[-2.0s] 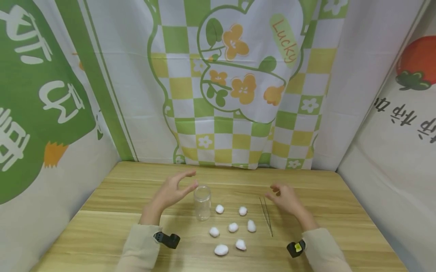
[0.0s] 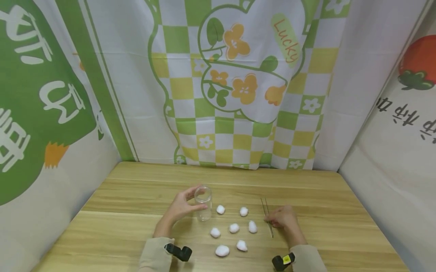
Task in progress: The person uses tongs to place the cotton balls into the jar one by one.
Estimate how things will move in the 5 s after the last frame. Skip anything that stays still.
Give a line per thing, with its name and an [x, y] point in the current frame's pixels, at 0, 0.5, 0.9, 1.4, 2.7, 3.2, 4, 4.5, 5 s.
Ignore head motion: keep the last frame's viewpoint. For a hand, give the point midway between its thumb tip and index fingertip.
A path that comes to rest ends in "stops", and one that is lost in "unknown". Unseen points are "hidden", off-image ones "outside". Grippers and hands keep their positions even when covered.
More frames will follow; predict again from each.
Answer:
white cotton ball: [244, 212] [244, 212] [244, 212] [244, 212] [244, 212] [244, 212] [243, 211] [245, 207] [242, 203]
right hand: [260, 216] [262, 216] [261, 215] [261, 211] [259, 219] [256, 218] [253, 217] [254, 215] [252, 213]

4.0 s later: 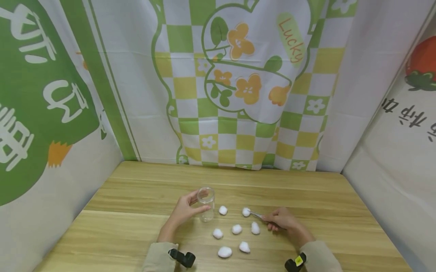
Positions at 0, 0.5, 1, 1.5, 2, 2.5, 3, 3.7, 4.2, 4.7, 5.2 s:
metal tongs: [266, 220] [266, 218] [264, 214] [261, 210] [260, 206] [254, 202] [250, 200] [240, 198] [234, 197] [229, 199] [228, 199]
white cotton ball: [246, 212] [248, 208] [245, 204] [241, 199] [239, 196] [233, 192] [228, 191] [219, 190] [213, 190] [208, 193] [208, 212]
right hand: [255, 219] [257, 216] [255, 214] [253, 209] [252, 207] [246, 203] [242, 201] [233, 200] [227, 200] [222, 202] [222, 203]

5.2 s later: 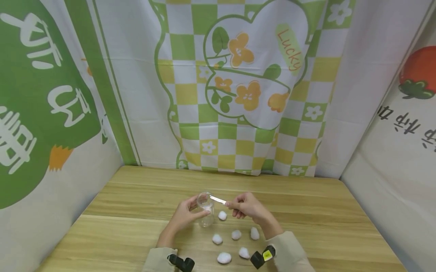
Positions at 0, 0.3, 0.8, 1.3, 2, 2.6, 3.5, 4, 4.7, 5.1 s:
metal tongs: [228, 203] [230, 203] [234, 204] [238, 208] [241, 214] [244, 216] [243, 220] [238, 219] [241, 220] [243, 218]
right hand: [222, 207] [224, 206] [229, 207] [232, 210] [234, 216] [237, 218] [235, 219] [231, 220] [234, 219] [235, 218]

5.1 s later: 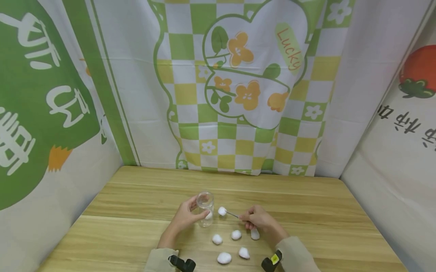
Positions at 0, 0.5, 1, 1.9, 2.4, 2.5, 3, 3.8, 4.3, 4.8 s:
metal tongs: [243, 218] [243, 214] [242, 212] [242, 205] [242, 201] [241, 201] [236, 201] [230, 202] [229, 203] [232, 203]
white cotton ball: [222, 211] [222, 208] [222, 205] [221, 198] [220, 194] [219, 194] [214, 194] [208, 196] [206, 221] [206, 221]
right hand: [235, 218] [236, 215] [236, 214] [237, 208] [236, 204] [235, 204] [230, 204] [224, 205] [224, 206] [227, 207]

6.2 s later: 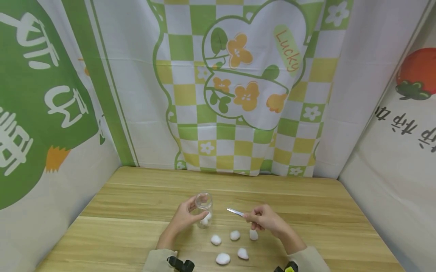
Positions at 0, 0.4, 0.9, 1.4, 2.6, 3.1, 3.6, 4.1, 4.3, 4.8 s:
metal tongs: [245, 215] [251, 216] [260, 220] [264, 228] [275, 238] stops
right hand: [240, 218] [245, 218] [254, 221] [259, 229] [269, 239] [269, 241] [267, 242] [264, 241] stops

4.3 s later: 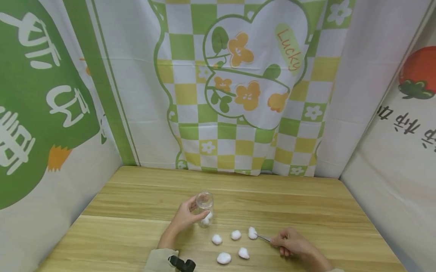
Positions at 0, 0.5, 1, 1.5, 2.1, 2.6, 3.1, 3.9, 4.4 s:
clear jar: [205, 209] [205, 210] [209, 210] [215, 211] stops
metal tongs: [272, 241] [273, 238] [273, 234] [272, 230] [271, 226] [268, 223] [265, 219] [258, 213] [254, 211]
white cotton ball: [210, 215] [210, 215] [213, 217] [219, 217] stops
white cotton ball: [206, 221] [206, 221] [209, 221] [215, 222] stops
oval white cotton ball: [253, 233] [253, 229] [252, 226] [251, 222] [250, 217] [248, 213] [244, 210] [236, 202] [232, 200]
left hand: [202, 201] [202, 202] [206, 202] [211, 202] unknown
right hand: [265, 241] [266, 239] [266, 235] [264, 231] [265, 228] [262, 225] [259, 221] [253, 214] [248, 212]

